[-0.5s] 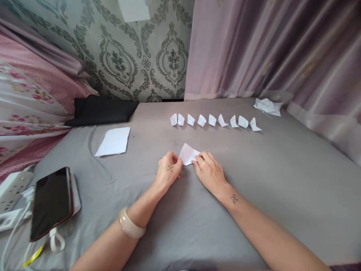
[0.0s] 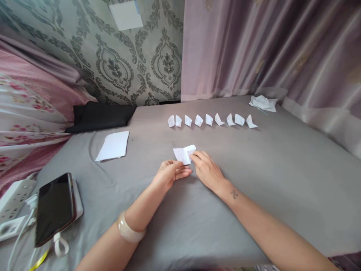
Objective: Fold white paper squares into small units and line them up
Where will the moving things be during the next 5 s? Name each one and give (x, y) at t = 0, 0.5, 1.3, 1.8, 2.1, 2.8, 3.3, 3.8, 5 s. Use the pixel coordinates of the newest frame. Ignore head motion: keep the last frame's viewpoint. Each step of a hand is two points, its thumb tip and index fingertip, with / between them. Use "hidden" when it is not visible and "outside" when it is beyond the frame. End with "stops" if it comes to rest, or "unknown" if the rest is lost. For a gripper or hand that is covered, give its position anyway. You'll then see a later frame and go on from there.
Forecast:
left hand: (183, 164)/(182, 164) (184, 173)/(183, 169) (189, 163)/(190, 164) (189, 158)/(189, 162) (189, 158)/(189, 162) (189, 158)/(188, 162) (185, 156)/(183, 159) (184, 156)/(181, 159) (197, 180)/(194, 163)
right hand: (197, 161)/(189, 160) (202, 163)/(188, 160) (203, 164)/(191, 165) (205, 165)/(193, 166) (208, 164)/(194, 165) (207, 166)/(191, 165) (204, 166)/(191, 166) (203, 165)/(191, 168) (200, 167)/(187, 163)

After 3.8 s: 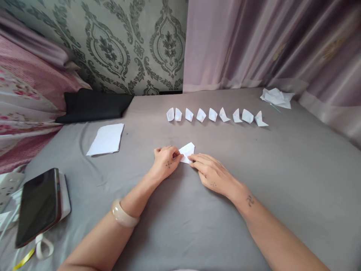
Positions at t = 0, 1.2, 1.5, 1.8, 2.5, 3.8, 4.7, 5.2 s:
left hand: (181, 155)/(179, 158) (193, 185)/(192, 164) (194, 185)/(191, 163) (192, 183)/(188, 163) (177, 156)/(175, 154) (184, 153)/(183, 147) (184, 153)/(185, 145) (184, 153)/(185, 151)
right hand: (202, 167)/(189, 169) (198, 169)/(185, 164) (198, 169)/(184, 162) (198, 168)/(185, 162) (198, 167)/(186, 161) (194, 156)/(197, 144) (195, 156)/(192, 146) (194, 152)/(194, 150)

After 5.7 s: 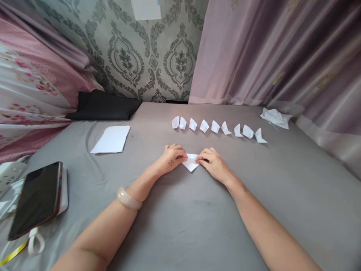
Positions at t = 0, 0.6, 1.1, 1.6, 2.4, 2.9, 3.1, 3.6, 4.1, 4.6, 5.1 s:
left hand: (187, 158)/(187, 160) (184, 162)/(185, 164) (179, 172)/(181, 171) (183, 175)/(183, 174) (181, 158)/(182, 152) (184, 157)/(182, 158) (188, 158)/(188, 157) (186, 163)/(183, 167) (182, 162)/(181, 164) (181, 160)/(178, 165) (180, 160)/(176, 165)
right hand: (198, 160)/(195, 162) (201, 163)/(197, 163) (206, 168)/(200, 167) (191, 171)/(187, 159) (200, 160)/(199, 157) (200, 162)/(197, 152) (201, 158)/(197, 157) (203, 164)/(198, 167) (202, 162)/(200, 166) (202, 160)/(205, 167) (201, 162)/(206, 167)

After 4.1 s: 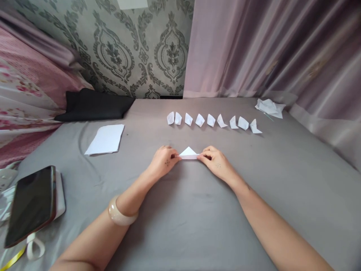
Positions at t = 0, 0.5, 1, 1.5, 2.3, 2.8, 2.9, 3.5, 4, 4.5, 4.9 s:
folded white paper square: (189, 154) (189, 154) (188, 154) (188, 154) (192, 155) (187, 154) (186, 155) (189, 156) (198, 157) (204, 162) (204, 166)
left hand: (180, 157)/(178, 160) (178, 155)/(175, 160) (177, 155)/(173, 161) (177, 155)/(174, 161) (184, 161)/(192, 159) (175, 166)/(181, 160) (173, 166)/(179, 161) (172, 163)/(176, 162) (196, 159)/(196, 155) (203, 154)/(203, 157) (203, 156)/(204, 156)
right hand: (199, 156)/(198, 160) (199, 154)/(202, 160) (198, 156)/(204, 161) (198, 155)/(203, 161) (202, 154)/(194, 153) (181, 170)/(180, 156) (180, 171)/(179, 156) (202, 164)/(198, 161) (211, 160)/(206, 158) (214, 158)/(212, 153) (209, 163)/(212, 155)

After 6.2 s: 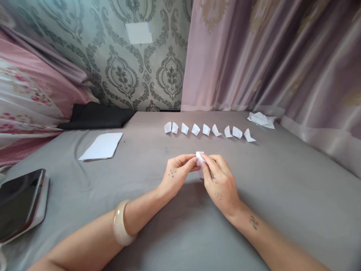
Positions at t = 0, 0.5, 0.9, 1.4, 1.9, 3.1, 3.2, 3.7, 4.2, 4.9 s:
folded white paper square: (200, 162) (199, 157) (199, 156) (200, 156) (199, 171) (199, 175) (199, 175) (196, 176) stops
left hand: (199, 159)/(202, 156) (200, 159)/(202, 155) (199, 158)/(202, 154) (201, 160)/(204, 156) (200, 159)/(203, 160) (198, 159)/(198, 161) (198, 158)/(198, 161) stops
right hand: (204, 164)/(200, 154) (204, 167)/(198, 153) (204, 166)/(196, 153) (203, 162)/(197, 162) (203, 160)/(200, 166) (199, 160)/(199, 162) (199, 161)/(198, 161) (199, 164)/(194, 161) (204, 169)/(194, 158) (205, 161)/(197, 165)

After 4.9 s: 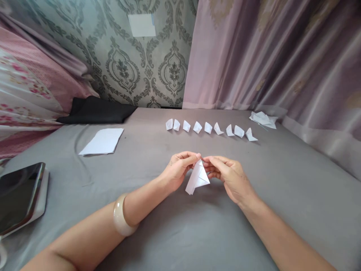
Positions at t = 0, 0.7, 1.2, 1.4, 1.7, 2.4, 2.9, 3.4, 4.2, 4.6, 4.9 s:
folded white paper square: (197, 176) (196, 177) (197, 178) (199, 179) (201, 180) (217, 179) (211, 161) (211, 161) (210, 166) (208, 166) (207, 162)
left hand: (201, 155)/(199, 161) (202, 157)/(200, 163) (203, 156)/(198, 163) (203, 159)/(199, 164) (204, 160)/(200, 163) (206, 170)/(219, 170) (207, 162)/(210, 160) (206, 160)/(211, 159) stops
right hand: (208, 159)/(200, 162) (200, 162)/(199, 169) (200, 162)/(199, 169) (200, 162)/(201, 168) (202, 163)/(203, 168) (210, 163)/(210, 169) (212, 156)/(209, 165) (216, 161)/(211, 156) (212, 160)/(209, 161) (213, 163)/(205, 156) (214, 166)/(204, 154)

